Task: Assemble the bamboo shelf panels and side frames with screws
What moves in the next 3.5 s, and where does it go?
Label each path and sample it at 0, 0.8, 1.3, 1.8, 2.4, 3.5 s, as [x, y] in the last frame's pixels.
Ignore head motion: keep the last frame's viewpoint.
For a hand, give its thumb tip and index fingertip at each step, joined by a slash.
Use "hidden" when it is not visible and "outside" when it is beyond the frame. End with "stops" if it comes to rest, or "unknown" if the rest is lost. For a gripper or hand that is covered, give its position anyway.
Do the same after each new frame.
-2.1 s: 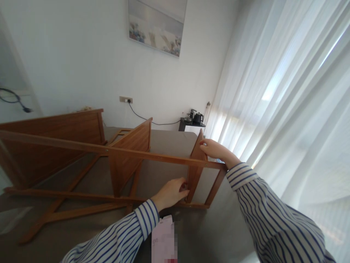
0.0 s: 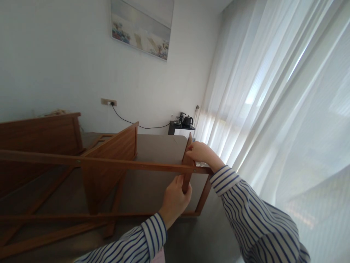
right hand: [189, 154]/[190, 156] [191, 154]/[191, 155] [189, 153]/[186, 152] [191, 153]/[192, 155] [192, 156]/[188, 159] [208, 192]/[202, 178]

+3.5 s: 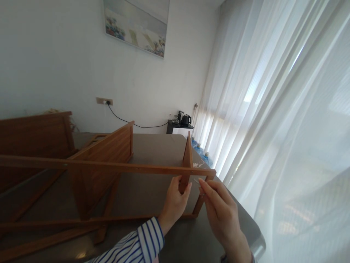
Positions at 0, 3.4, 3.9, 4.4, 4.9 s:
metal hex key: [199, 184] [194, 179] stops
right hand: [206, 195]/[200, 181] [199, 185]/[197, 177] [195, 193]/[191, 182] [193, 195]/[188, 180] [193, 185]/[189, 185]

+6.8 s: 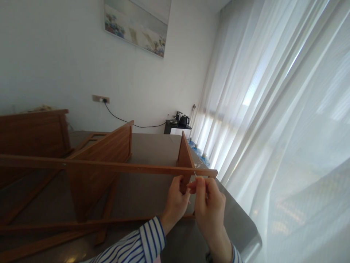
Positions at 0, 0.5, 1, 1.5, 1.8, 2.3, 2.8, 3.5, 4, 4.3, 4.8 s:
metal hex key: [196, 177] [205, 190] hidden hidden hidden hidden hidden hidden [201, 236] stops
small metal screw: [194, 172] [194, 172] [194, 172] [194, 173] [196, 184] [192, 208] [188, 230] stops
right hand: [199, 182]/[194, 186] [213, 197]/[205, 202] [205, 186]/[201, 190] [196, 179]/[195, 176] [199, 194]/[199, 191] [194, 233]/[193, 241] [197, 240]/[191, 234] [200, 238]/[193, 230] [195, 188]/[193, 189] [184, 188]/[180, 191] unknown

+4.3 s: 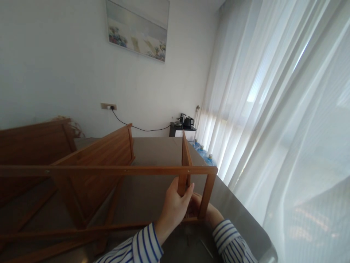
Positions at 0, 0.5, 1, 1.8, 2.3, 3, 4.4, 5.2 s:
small bamboo shelf panel: [186, 162] [187, 163] [204, 159] [184, 165] [182, 165] [186, 165] [188, 167] [189, 166]
left hand: [191, 185]/[189, 183] [192, 187]/[189, 180] [193, 190]/[193, 195] [192, 193]/[190, 190] [189, 184]/[184, 181] [190, 182]/[187, 183] [187, 182]/[185, 184] [190, 180]/[187, 187]

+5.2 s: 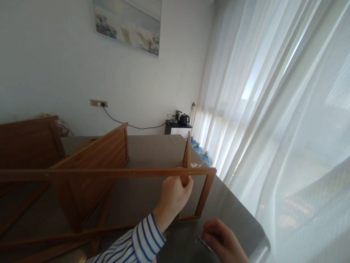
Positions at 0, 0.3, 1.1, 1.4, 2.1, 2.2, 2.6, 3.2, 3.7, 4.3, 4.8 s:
right hand: [205, 236]/[204, 233] [230, 188]/[226, 188] [185, 150]/[189, 150] [185, 149]/[189, 149] [185, 148]/[188, 148] [185, 148]/[189, 148] [185, 147]/[189, 147] [184, 148]/[188, 146] [185, 148]/[187, 147] [204, 148]/[199, 150] [212, 190]/[210, 191]

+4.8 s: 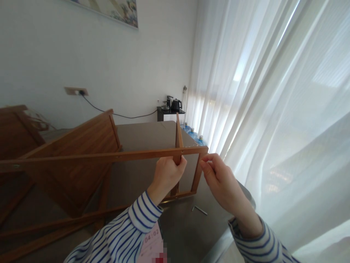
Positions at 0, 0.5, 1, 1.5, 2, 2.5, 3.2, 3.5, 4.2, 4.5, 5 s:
right hand: [203, 165]/[201, 167] [197, 172]/[188, 161] [186, 160]/[186, 157] [185, 156]/[184, 155] [184, 157]/[182, 156] [185, 156]/[184, 158] [184, 158]/[183, 160] [183, 157]/[184, 163] [190, 168]/[191, 166] [204, 199]/[203, 202] [207, 209]/[200, 210]

